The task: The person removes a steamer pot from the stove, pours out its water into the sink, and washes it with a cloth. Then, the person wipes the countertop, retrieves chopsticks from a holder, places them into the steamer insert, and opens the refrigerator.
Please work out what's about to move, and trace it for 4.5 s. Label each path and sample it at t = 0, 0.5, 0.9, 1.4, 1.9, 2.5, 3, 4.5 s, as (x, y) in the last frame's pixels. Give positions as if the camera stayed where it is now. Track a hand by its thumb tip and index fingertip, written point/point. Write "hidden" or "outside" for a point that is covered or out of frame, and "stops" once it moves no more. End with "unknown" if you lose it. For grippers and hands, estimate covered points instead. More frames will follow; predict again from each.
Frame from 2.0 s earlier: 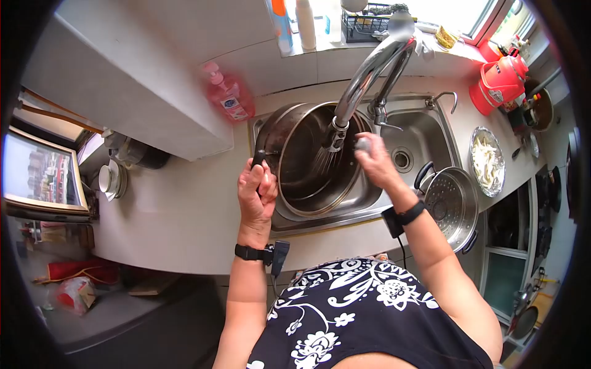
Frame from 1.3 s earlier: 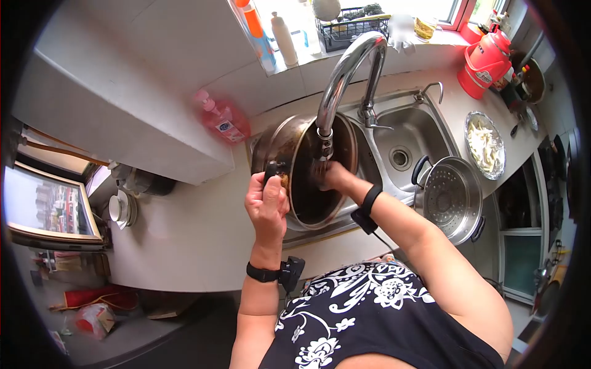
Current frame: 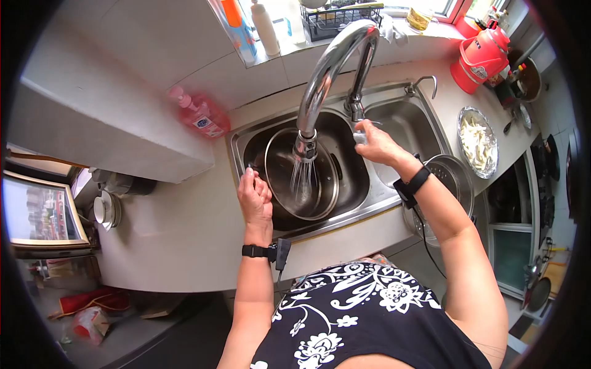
small grey dishcloth: (359, 137) (409, 115) (370, 6) (340, 17) stops
white-grey wiping cloth: (392, 30) (392, 30) (392, 30) (388, 25) (410, 52) (355, 208) (322, 242) (358, 151)
left hand: (249, 168)/(256, 173) (255, 184)/(245, 179) (263, 213)/(250, 196) (266, 227)/(240, 209) (263, 225)/(243, 210) (234, 259)/(219, 245) (234, 265)/(219, 249) (232, 265)/(218, 249)
right hand: (358, 142)/(361, 133) (408, 101)/(405, 98) outside (384, 23)/(390, 17) (417, 40)/(412, 42) (349, 219)/(353, 211) (329, 258)/(326, 249) (363, 170)/(358, 159)

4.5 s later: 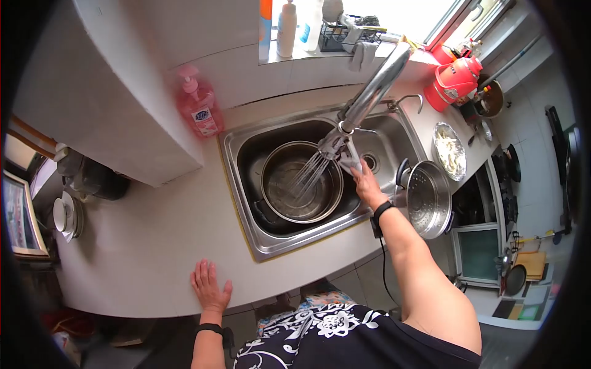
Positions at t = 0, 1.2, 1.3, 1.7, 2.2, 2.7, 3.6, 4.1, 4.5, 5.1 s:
white-grey wiping cloth: (349, 159) (270, 124) (284, 107) (259, 103) (216, 146) (238, 271) (127, 200) (180, 220) (198, 260) (244, 137)
left hand: (228, 280)/(212, 262) (174, 268)/(151, 257) (173, 268)/(150, 257) (173, 268)/(151, 253) (172, 269)/(149, 256) (145, 287)/(130, 276) (139, 285)/(125, 274) stops
right hand: (356, 176)/(351, 165) (263, 126)/(270, 118) (277, 108)/(287, 101) (250, 113)/(256, 98) (212, 166)/(210, 157) (235, 289)/(229, 280) (125, 223)/(121, 210) (182, 241)/(173, 230) (200, 280)/(189, 265) (238, 136)/(243, 130)

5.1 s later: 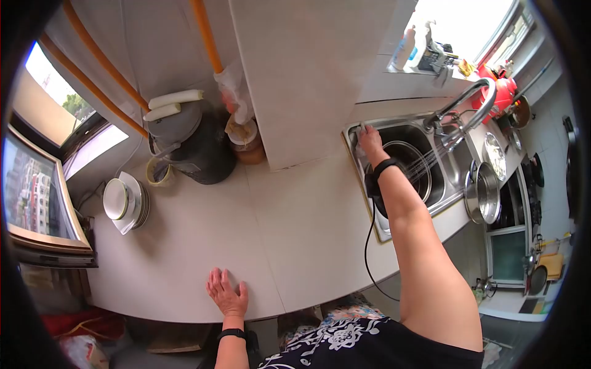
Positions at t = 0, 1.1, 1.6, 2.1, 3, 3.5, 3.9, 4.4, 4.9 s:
white-grey wiping cloth: (361, 132) (445, 230) (438, 211) (448, 223) (315, 292) (244, 230) (176, 196) (127, 244) (124, 276)
left hand: (240, 282)/(225, 268) (243, 284)/(230, 274) (242, 284)/(230, 273) (242, 283)/(230, 272) (241, 288)/(227, 277) (164, 303)/(151, 296) (159, 297)/(147, 292) (158, 298)/(146, 293) (153, 299)/(144, 295)
right hand: (360, 131)/(361, 125) (440, 233)/(441, 226) (426, 209)/(431, 206) (443, 233)/(446, 224) (318, 307)/(315, 292) (243, 239)/(241, 225) (170, 209)/(169, 195) (134, 257)/(127, 242) (134, 284)/(126, 279)

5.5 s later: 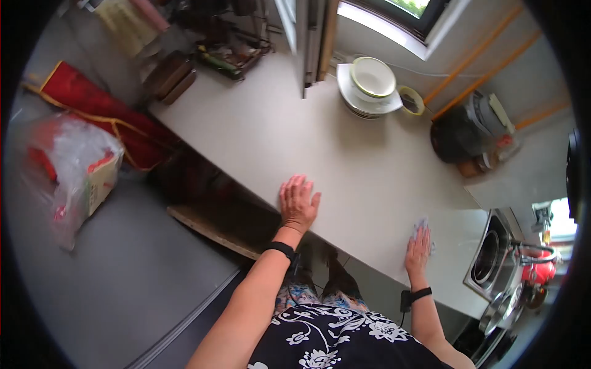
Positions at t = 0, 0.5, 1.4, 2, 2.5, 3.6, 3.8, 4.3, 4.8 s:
white-grey wiping cloth: (422, 232) (264, 139) (407, 280) (471, 317) (488, 298) (509, 303) (506, 295) (504, 298) (508, 294)
left hand: (317, 191)/(309, 181) (267, 215)/(261, 206) (311, 253)/(310, 243) (422, 307)/(424, 299) (456, 285)/(458, 279) (505, 294)/(504, 289) (511, 286)/(510, 285) (507, 299)/(507, 297) (520, 290)/(519, 286)
right hand: (410, 239)/(418, 225) (261, 156)/(257, 141) (404, 296)/(399, 287) (469, 324)/(471, 319) (484, 299)/(489, 296) (515, 302)/(511, 295) (506, 300)/(504, 296) (499, 304)/(505, 292) (501, 300)/(497, 295)

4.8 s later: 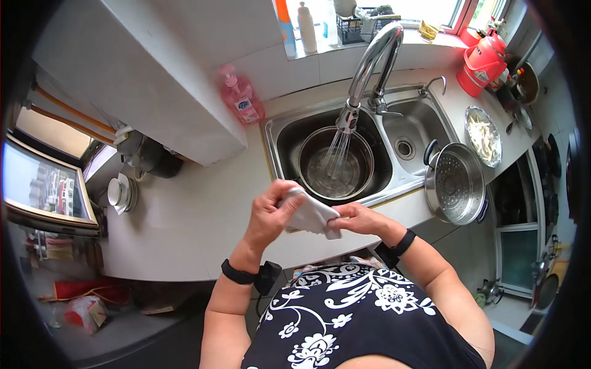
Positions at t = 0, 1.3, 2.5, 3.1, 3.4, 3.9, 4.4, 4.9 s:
white-grey wiping cloth: (311, 213) (441, 107) hidden (411, 49) (409, 41) (402, 44) (407, 46) (407, 46)
right hand: (330, 223)/(323, 219) (447, 93)/(439, 88) unknown

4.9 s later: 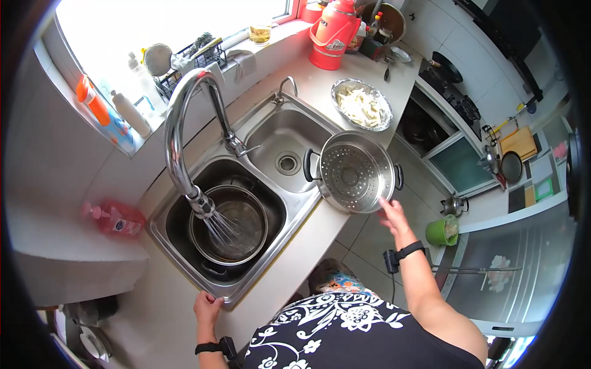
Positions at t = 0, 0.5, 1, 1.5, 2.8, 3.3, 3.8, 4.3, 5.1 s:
perforated steel steamer insert: (354, 173) (354, 180) (307, 229) (218, 333) (181, 311) (181, 311) (181, 311) (181, 311) hidden
left hand: (221, 298)/(211, 301) (257, 307)/(244, 303) (289, 304)/(285, 294) outside (254, 343)/(262, 338) (265, 323)/(269, 315) (282, 319)/(290, 309) (385, 265)/(403, 256) (501, 217)/(500, 222)
right hand: (380, 195)/(385, 197) (383, 201)/(375, 203) (355, 236)/(341, 237) (263, 315)/(258, 320) (245, 322)/(241, 320) (259, 303)/(252, 301) (314, 273)/(309, 275) (400, 275)/(402, 271) (504, 227)/(505, 224)

